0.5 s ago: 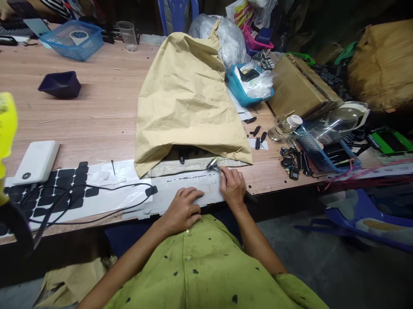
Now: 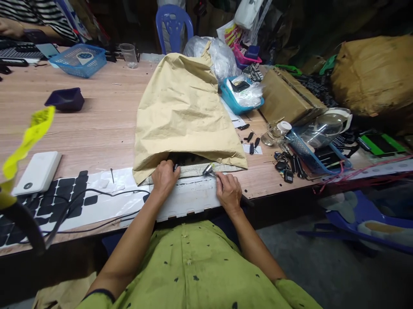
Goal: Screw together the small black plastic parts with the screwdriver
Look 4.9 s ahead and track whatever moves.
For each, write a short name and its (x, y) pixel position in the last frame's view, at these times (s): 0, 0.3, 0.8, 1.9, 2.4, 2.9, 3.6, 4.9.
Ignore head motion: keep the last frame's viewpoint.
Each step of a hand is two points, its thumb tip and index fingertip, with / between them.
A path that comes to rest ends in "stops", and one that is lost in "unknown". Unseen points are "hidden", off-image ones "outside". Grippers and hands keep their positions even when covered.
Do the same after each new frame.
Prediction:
small metal hammer with dark handle: (215, 176) (215, 175) (218, 179) (212, 180) (219, 172) (219, 171) (217, 172) (212, 187)
small black plastic part: (175, 166) (185, 180) (198, 178) (196, 179) (200, 194) hidden hidden hidden
left hand: (177, 167)/(172, 169) (180, 184)/(180, 182) (194, 181)/(195, 178) (195, 182)/(198, 179) (197, 197)/(200, 193) (191, 220)/(194, 220) (182, 161)/(178, 161) (193, 185)/(195, 182)
right hand: (218, 178)/(215, 173) (217, 179)/(214, 173) (220, 182)/(214, 176) (215, 183)/(208, 177) (223, 175)/(219, 170) (222, 175)/(219, 170) (221, 176)/(217, 169) (215, 189)/(208, 183)

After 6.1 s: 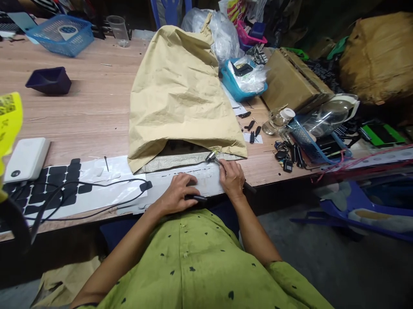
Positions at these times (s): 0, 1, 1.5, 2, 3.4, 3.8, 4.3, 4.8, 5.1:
small metal hammer with dark handle: (218, 162) (217, 162) (216, 162) (214, 170) (220, 161) stops
small black plastic part: hidden hidden (192, 169) (193, 169) (199, 191) hidden hidden hidden hidden
left hand: (195, 199)/(199, 195) (172, 150)/(170, 150) (189, 172)/(191, 169) (190, 172)/(193, 168) (193, 194)/(197, 189) (191, 210)/(195, 208) (187, 145)/(182, 145) (188, 172)/(189, 170) (192, 173)/(193, 170)
right hand: (222, 165)/(218, 160) (221, 166)/(217, 160) (220, 166)/(217, 160) (217, 174)/(210, 166) (224, 166)/(220, 160) stops

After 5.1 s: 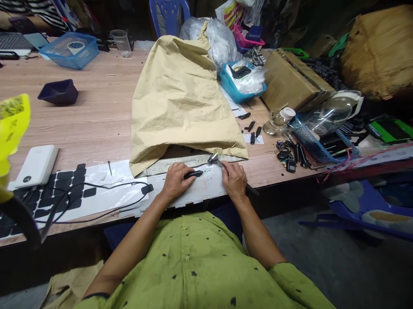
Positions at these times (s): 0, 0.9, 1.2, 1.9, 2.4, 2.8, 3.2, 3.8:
small metal hammer with dark handle: (220, 164) (209, 178) (210, 172) (219, 164) stops
small black plastic part: (194, 174) (191, 174) (194, 174) (201, 197) hidden hidden hidden hidden
small black plastic part: hidden hidden hidden hidden hidden hidden (189, 160) (192, 172)
left hand: (193, 176)/(194, 173) (193, 176)/(195, 173) (193, 176)/(195, 173) (199, 199)/(201, 195) (199, 209)/(201, 204) (194, 149)/(189, 151) (188, 163)/(189, 162) (192, 175)/(192, 172)
right hand: (225, 168)/(221, 162) (211, 181)/(203, 174) (214, 175)/(207, 170) (222, 168)/(218, 162) stops

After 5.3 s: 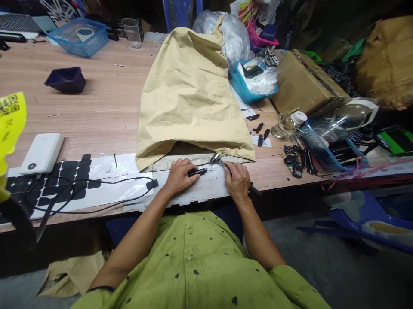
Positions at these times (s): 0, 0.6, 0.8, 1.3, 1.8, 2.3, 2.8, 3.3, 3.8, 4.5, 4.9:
small metal hammer with dark handle: (223, 164) (222, 164) (222, 164) (220, 163) (219, 164) (219, 164) (220, 164) (217, 171) (212, 174) (224, 164) (223, 163)
small black plastic part: (197, 172) (197, 208) hidden hidden hidden hidden hidden hidden hidden hidden hidden
small black plastic part: hidden hidden hidden hidden hidden hidden (194, 170) (194, 170) (193, 169) (195, 170) (194, 183)
left hand: (196, 175)/(197, 172) (194, 208)/(199, 205) (191, 211)/(198, 209) (187, 154)/(187, 153) (190, 139)/(186, 140) (187, 148)/(186, 146) (191, 173)/(193, 170) (193, 172)/(195, 168) (193, 172)/(196, 169) (196, 172)/(197, 171) (196, 188)/(197, 183)
right hand: (226, 167)/(222, 163) (225, 168)/(221, 162) (226, 168)/(221, 162) (224, 167)/(220, 162) (223, 168)/(219, 162) (223, 167)/(219, 161) (223, 167)/(219, 162) (220, 173)/(213, 168) (214, 176)/(206, 170) (228, 167)/(224, 163) (227, 167)/(223, 163)

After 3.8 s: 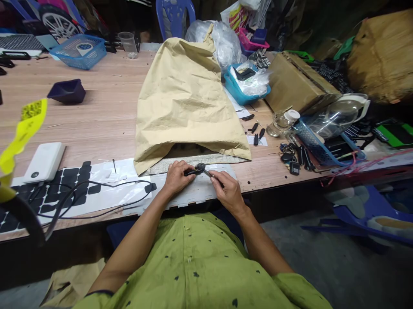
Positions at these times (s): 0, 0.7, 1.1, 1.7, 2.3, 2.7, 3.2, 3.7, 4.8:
small metal hammer with dark handle: (210, 175) (223, 165) (222, 165) (222, 165) (221, 165) (221, 165) (222, 167) (211, 176) (223, 166)
small black plastic part: (192, 172) (194, 172) (193, 185) hidden hidden hidden hidden hidden hidden
small black plastic part: hidden hidden hidden hidden hidden (191, 171) (195, 173) (192, 173) (196, 181)
left hand: (192, 175)/(195, 171) (195, 174)/(196, 173) (195, 190)/(196, 185) (193, 214)/(198, 211) unknown
right hand: (212, 178)/(204, 172) (227, 168)/(222, 164) (226, 168)/(222, 164) (226, 169)/(221, 164) (225, 168)/(221, 163) (225, 168)/(221, 164) (225, 171)/(218, 166) (214, 179)/(206, 175) (227, 170)/(222, 165)

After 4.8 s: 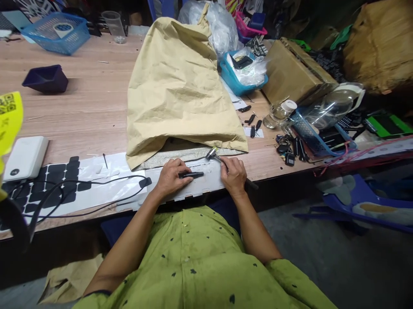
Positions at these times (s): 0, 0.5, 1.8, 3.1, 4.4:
small metal hammer with dark handle: (219, 160) (218, 160) (216, 160) (203, 172) (216, 161)
small black plastic part: hidden hidden (191, 158) (187, 167) (187, 190)
left hand: (190, 179)/(191, 175) (186, 205)/(192, 203) (191, 160)/(192, 157) (190, 168)/(193, 165) (191, 190)/(192, 188)
right hand: (223, 163)/(218, 158) (222, 164)/(218, 159) (220, 164)/(216, 159) (206, 173)/(198, 169) (220, 163)/(216, 159)

